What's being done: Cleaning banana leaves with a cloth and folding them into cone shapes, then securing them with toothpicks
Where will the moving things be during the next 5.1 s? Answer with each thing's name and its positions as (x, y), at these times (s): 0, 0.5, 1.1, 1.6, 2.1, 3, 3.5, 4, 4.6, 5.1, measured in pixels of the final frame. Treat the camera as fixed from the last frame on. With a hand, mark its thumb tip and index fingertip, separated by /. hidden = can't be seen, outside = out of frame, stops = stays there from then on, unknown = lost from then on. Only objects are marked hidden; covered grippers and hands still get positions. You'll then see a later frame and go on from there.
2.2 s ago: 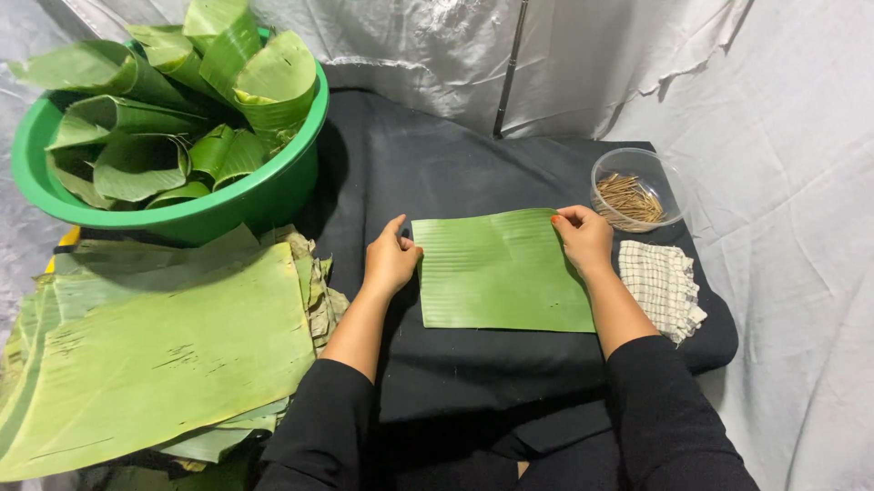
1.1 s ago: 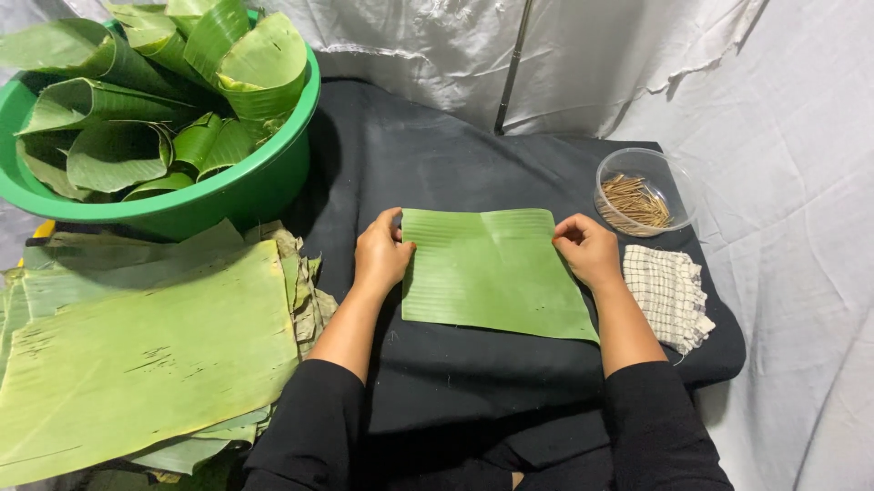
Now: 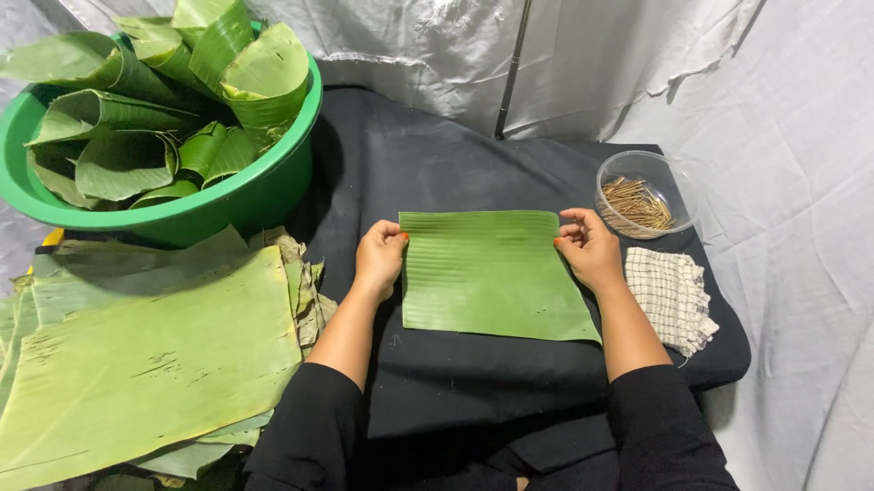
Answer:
green banana leaf piece: (489, 273) (486, 264) (484, 261) (480, 272) (493, 272) (491, 268) (490, 257) (485, 253) (488, 238) (488, 250)
left hand: (402, 236)/(407, 233) (395, 233)/(398, 231) (411, 240)/(411, 233) (416, 249)/(404, 228) (430, 261)/(412, 227) (447, 281)/(397, 219) (449, 256)/(440, 246) (429, 237)/(434, 233) (464, 265)/(456, 221) (448, 284)/(458, 214)
right hand: (558, 244)/(564, 217) (602, 206)/(574, 209) (583, 208)/(548, 210) (558, 219)/(536, 225) (529, 243)/(535, 227) (512, 263)/(516, 237) (505, 269)/(502, 239) (492, 298)/(489, 249) (510, 256)/(513, 212) (511, 258)/(513, 207)

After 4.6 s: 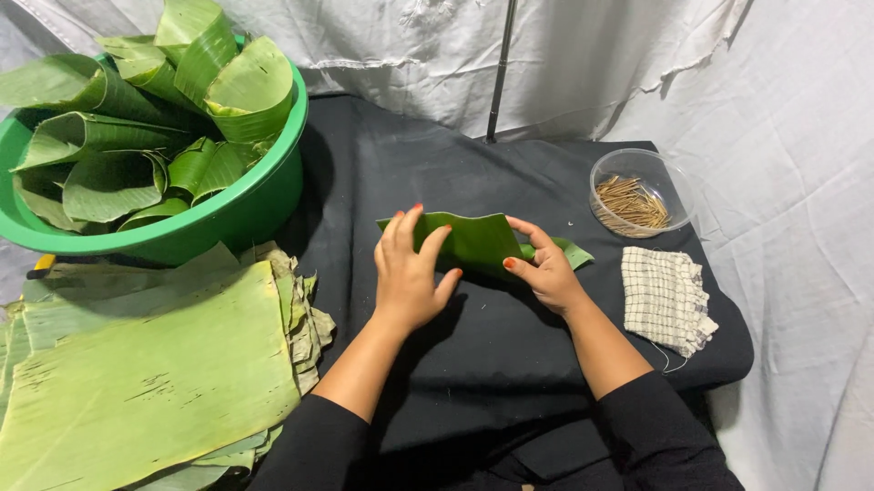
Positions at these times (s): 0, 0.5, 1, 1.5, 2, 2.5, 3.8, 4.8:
green banana leaf piece: (481, 243) (481, 254) (486, 266) (486, 267) (488, 271) (484, 271) (490, 266) (494, 252)
left hand: (458, 270)/(448, 227) (443, 290)/(450, 219) (439, 306)/(443, 266) (470, 309)/(449, 270) (482, 318)/(463, 264) (473, 314)/(453, 280) (467, 317)/(462, 270) (496, 307)/(490, 285)
right hand: (504, 260)/(506, 215) (505, 262)/(505, 210) (511, 267)/(511, 216) (513, 271)/(510, 218) (499, 286)/(489, 234) (488, 287)/(482, 238) (515, 243)/(509, 204) (510, 250)/(532, 196)

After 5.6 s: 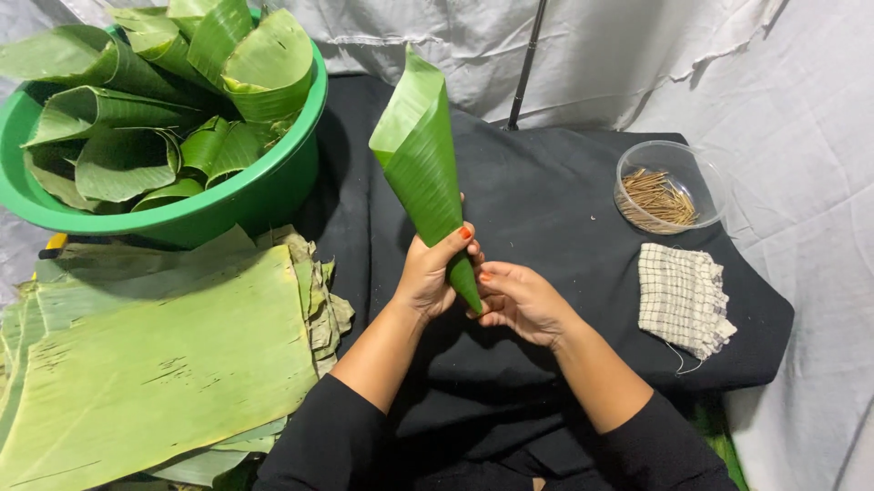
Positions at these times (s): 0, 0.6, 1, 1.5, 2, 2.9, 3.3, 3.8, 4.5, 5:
green banana leaf piece: (425, 170) (403, 162) (396, 167) (396, 168) (425, 167) (422, 171) (498, 160) (511, 147) (556, 130) (574, 121)
left hand: (471, 229)/(463, 200) (475, 227)/(462, 231) (473, 229)/(461, 230) (468, 229)/(448, 227) (484, 239)/(458, 224) (479, 233)/(453, 221) (500, 281)/(501, 235) (510, 272)/(515, 230) (582, 218)/(578, 194) (597, 210)/(586, 183)
right hand: (482, 276)/(469, 272) (480, 274)/(495, 250) (481, 270)/(503, 250) (485, 284)/(503, 265) (460, 290)/(473, 272) (464, 292)/(479, 272) (501, 276)/(516, 272) (531, 271)/(525, 271) (706, 190)/(701, 184) (656, 192)/(653, 196)

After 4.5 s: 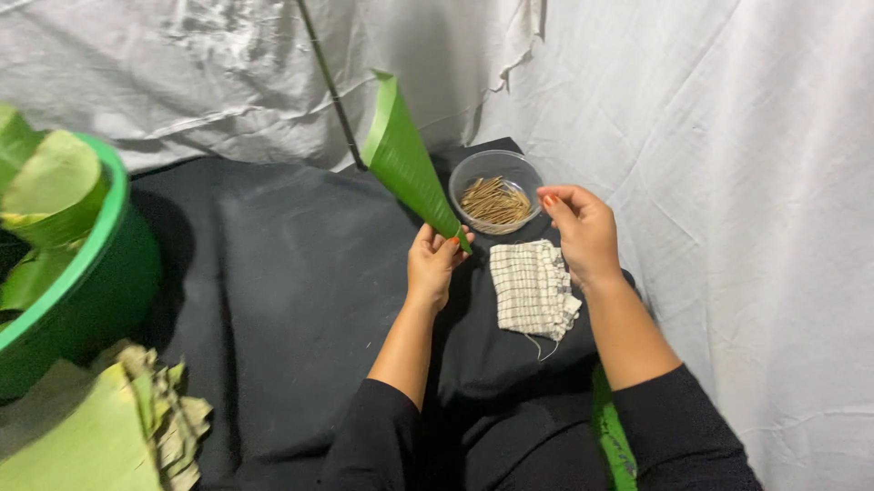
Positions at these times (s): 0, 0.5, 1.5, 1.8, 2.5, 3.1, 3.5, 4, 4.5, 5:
green banana leaf piece: (407, 164) (422, 150) (431, 153) (444, 147) (442, 140) (440, 141) (450, 140) (447, 141) (460, 141) (455, 136)
wooden toothpick: hidden hidden hidden (506, 185) (475, 206) (473, 208) (480, 204) (480, 205) (472, 212) (473, 213)
left hand: (456, 242)/(448, 218) (468, 231)/(453, 205) (473, 230)/(454, 205) (470, 228)/(453, 202) (464, 221)/(447, 198) (465, 222)/(449, 199) (473, 227)/(459, 201) stops
right hand: (543, 198)/(539, 193) (522, 196)/(521, 200) (532, 186)/(526, 184) (524, 187)/(511, 186) (489, 200)/(483, 206) (490, 202)/(481, 211) (490, 200)/(480, 211) (487, 206)/(479, 215) stops

